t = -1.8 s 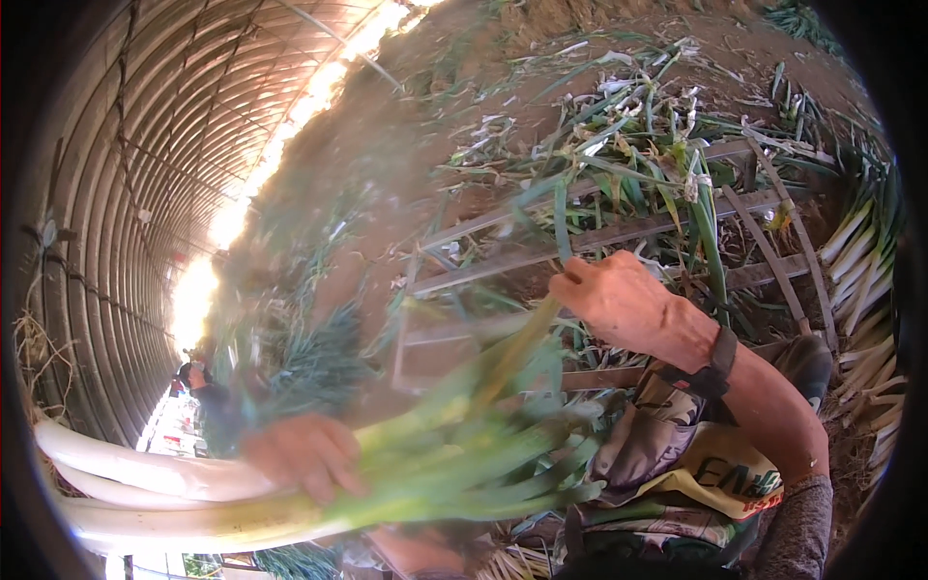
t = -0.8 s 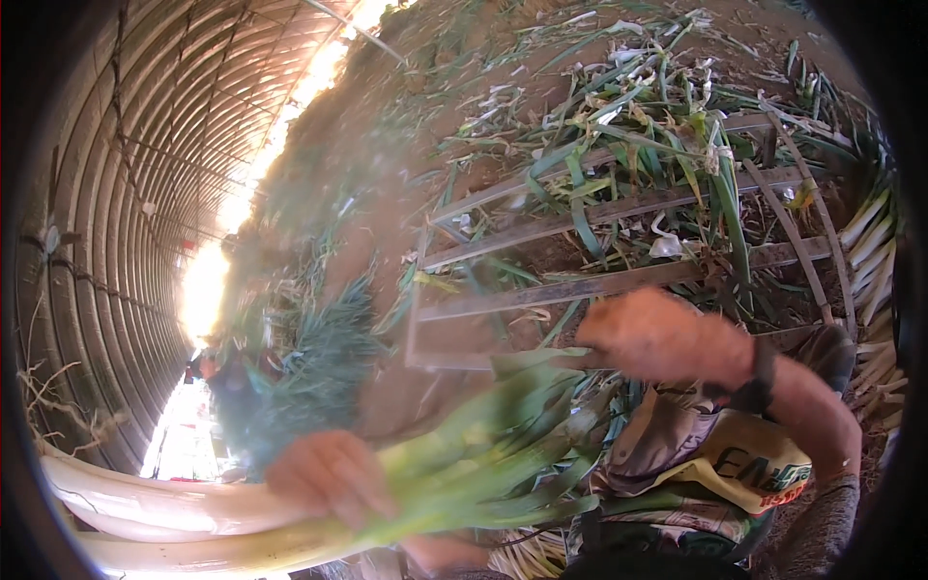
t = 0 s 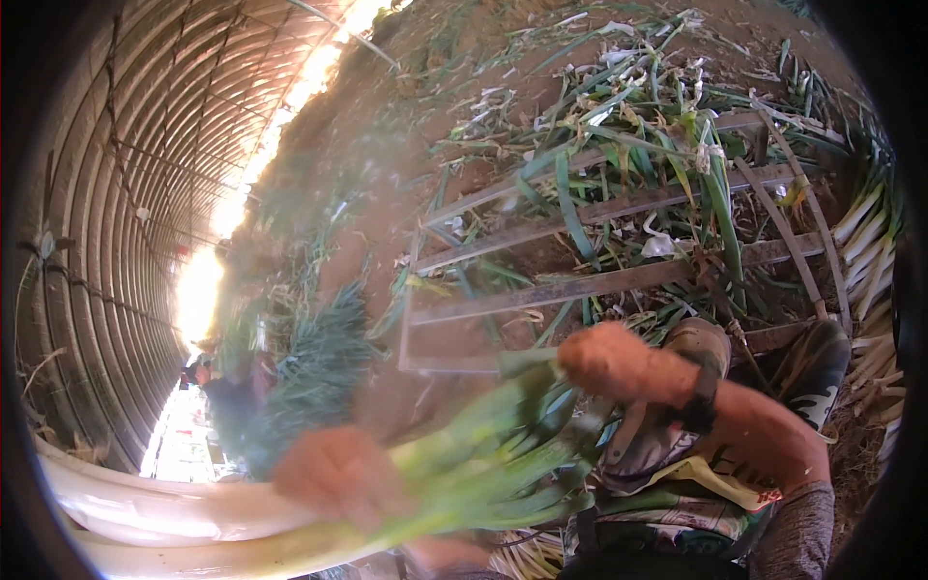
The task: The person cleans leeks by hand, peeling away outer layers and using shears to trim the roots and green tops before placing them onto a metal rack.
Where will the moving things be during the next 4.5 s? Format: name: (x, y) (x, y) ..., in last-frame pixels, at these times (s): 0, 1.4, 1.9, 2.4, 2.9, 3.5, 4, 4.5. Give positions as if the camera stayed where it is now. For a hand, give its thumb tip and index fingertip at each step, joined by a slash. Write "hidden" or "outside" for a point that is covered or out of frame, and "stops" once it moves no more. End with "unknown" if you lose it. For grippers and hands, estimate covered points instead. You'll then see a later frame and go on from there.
bunch of leeks: (341, 505) (598, 268) (651, 323) (782, 81) (883, 224) stops
slatted metal rack: (602, 249) (602, 249) (602, 249) (602, 249) (602, 249) (602, 249) (616, 226) (609, 222)
left hand: (351, 547)/(345, 511) (557, 327)/(545, 295) (620, 380)/(622, 316) (693, 212)/(731, 126) (571, 321)/(557, 287) (608, 369)/(598, 348) (593, 344)/(588, 339) (601, 351)/(596, 348)
right hand: (576, 371)/(574, 370) (630, 282)/(593, 260) (671, 320)/(664, 298) unknown

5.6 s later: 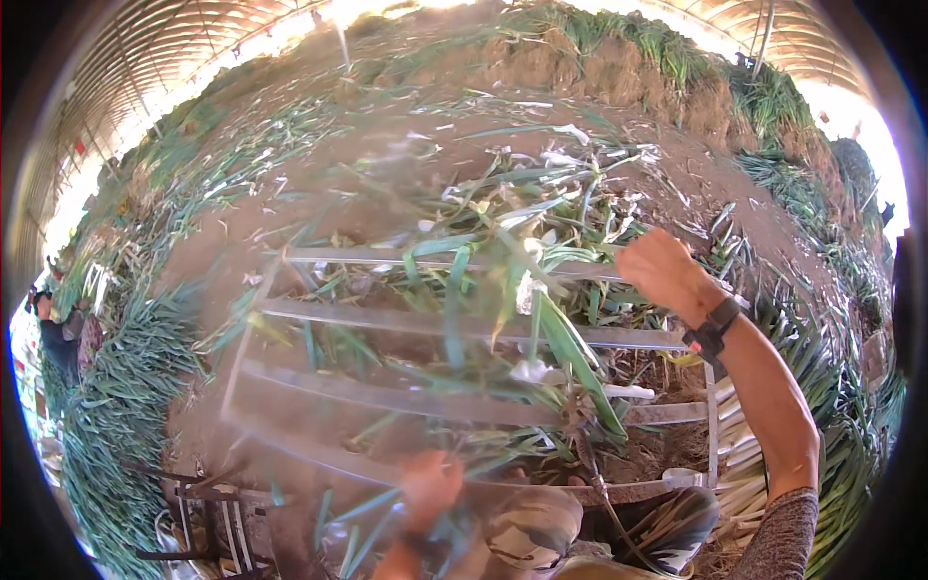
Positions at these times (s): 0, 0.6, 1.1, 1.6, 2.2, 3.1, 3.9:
slatted metal rack: (471, 365) (469, 363) (457, 365) (482, 370) (555, 389) (624, 387) (636, 399)
long knife: (587, 261) (526, 207) (524, 206) (522, 204) (647, 355) (735, 518) (636, 575)
heap of leek trimmings: (515, 246) (491, 184) (491, 210) (530, 208) stops
left hand: (453, 462)/(446, 460) (451, 466)/(442, 462) (457, 462)/(447, 460) (458, 462)/(449, 460) (433, 458)/(422, 457) (450, 462)/(442, 455) (491, 476)/(491, 463)
right hand: (634, 267)/(632, 273) (590, 215)/(588, 212) (583, 238)/(579, 237) (585, 245)/(586, 244) (549, 466)/(556, 452) (681, 576)/(684, 576) outside

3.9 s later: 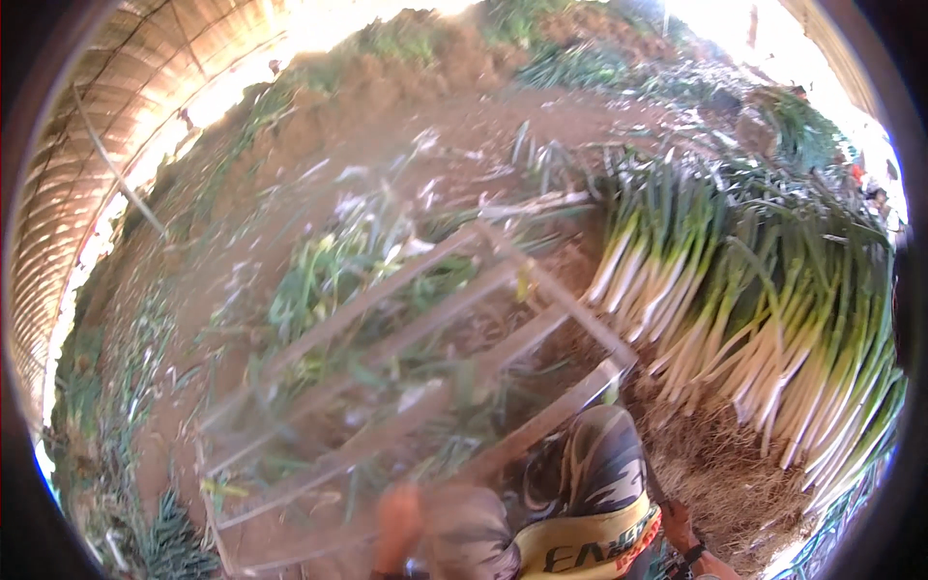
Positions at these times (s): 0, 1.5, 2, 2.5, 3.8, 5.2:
slatted metal rack: (406, 399) (344, 329) (332, 333) (332, 338) (346, 351) (271, 392)
long knife: (652, 481) (417, 379) (490, 411) (412, 413) (454, 371) (474, 555)
left hand: (426, 503)/(419, 493) (295, 374)/(295, 356) (303, 373)/(298, 357) (313, 383)/(306, 361) (321, 392)/(315, 376) (315, 379)/(317, 374)
right hand: (654, 518)/(659, 514) (440, 405)/(431, 402) (565, 449)/(551, 441) (456, 420)/(437, 411) (524, 364)/(513, 365) (491, 522)/(494, 516)

